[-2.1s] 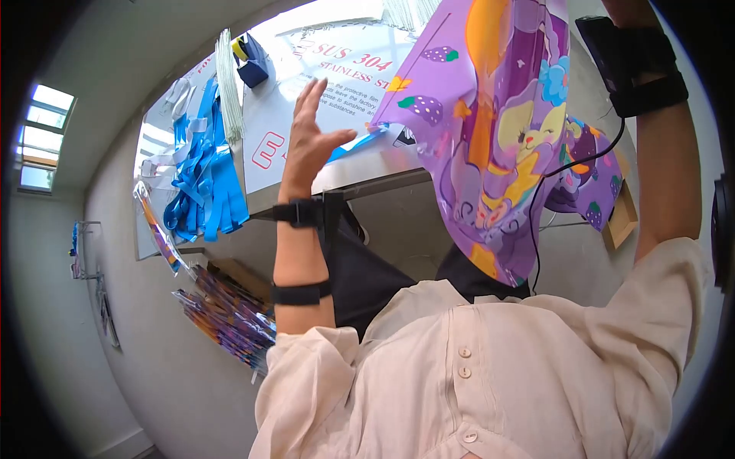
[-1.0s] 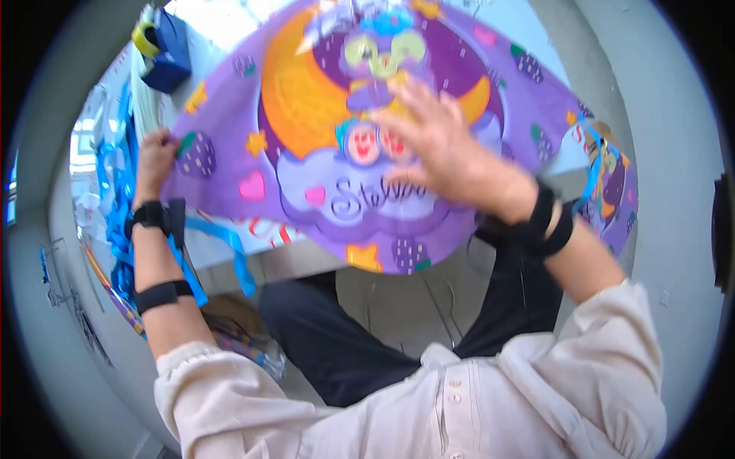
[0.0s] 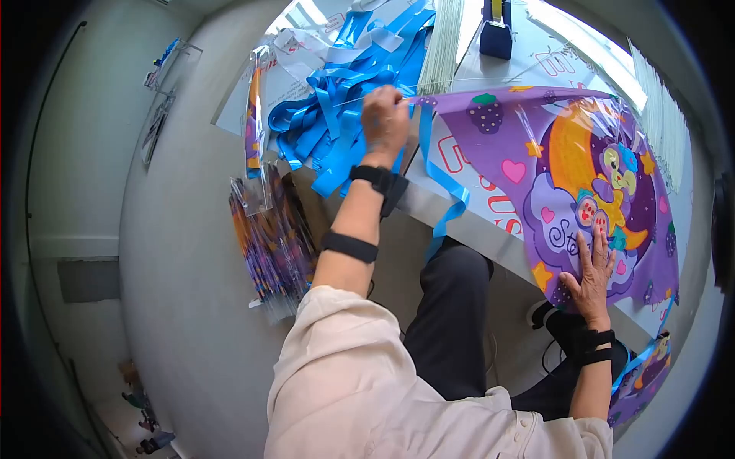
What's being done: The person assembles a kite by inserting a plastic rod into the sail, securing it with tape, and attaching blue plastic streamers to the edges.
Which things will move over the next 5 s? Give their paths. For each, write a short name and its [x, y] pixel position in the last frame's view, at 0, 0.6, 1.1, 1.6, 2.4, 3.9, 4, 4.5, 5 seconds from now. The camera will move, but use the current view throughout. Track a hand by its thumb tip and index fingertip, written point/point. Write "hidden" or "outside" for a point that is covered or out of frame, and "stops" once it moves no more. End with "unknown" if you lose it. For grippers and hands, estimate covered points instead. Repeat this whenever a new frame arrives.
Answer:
purple cartoon-printed kite: [586, 189] [583, 192] [592, 200] [602, 225] [602, 225] [599, 206] [588, 200] [572, 198] [585, 230]
blue plastic streamer: hidden hidden [260, 188] [445, 319] [558, 373] [585, 340] [589, 330] [566, 333] [579, 331]
left hand: [404, 104]/[401, 102] [348, 117]/[334, 114] [222, 160]/[223, 161] [464, 358]/[462, 344] [390, 115]/[372, 92] [594, 149]/[597, 133] [589, 118]/[587, 98] [597, 89]/[591, 84] [597, 255]/[570, 261]
right hand: [559, 274]/[581, 234] [561, 274]/[581, 234] [566, 278]/[584, 234] [447, 263]/[426, 257] [596, 441]/[588, 442] [578, 364]/[579, 362] [582, 356]/[584, 354] [569, 365]/[567, 357] [574, 355]/[582, 332]

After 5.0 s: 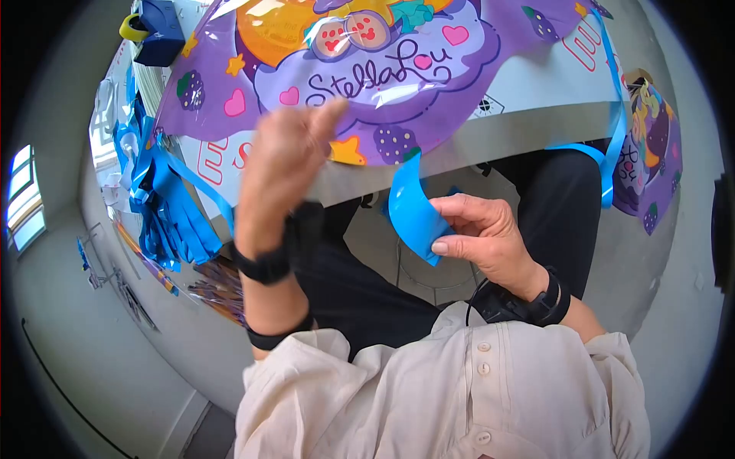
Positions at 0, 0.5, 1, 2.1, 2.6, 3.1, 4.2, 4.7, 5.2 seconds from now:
blue plastic streamer: [413, 212] [406, 219] [392, 190] [386, 181] [386, 181] [386, 179] [376, 186] stops
left hand: [341, 104]/[326, 144] [409, 232]/[404, 218] [383, 195]/[374, 191] [380, 185]/[377, 166] [382, 185]/[379, 166] [382, 184]/[379, 166] [356, 206]/[371, 167] [140, 47]/[139, 52] [142, 54]/[140, 57]
right hand: [436, 247]/[419, 209] [420, 221]/[414, 219] [401, 194]/[403, 191] unknown

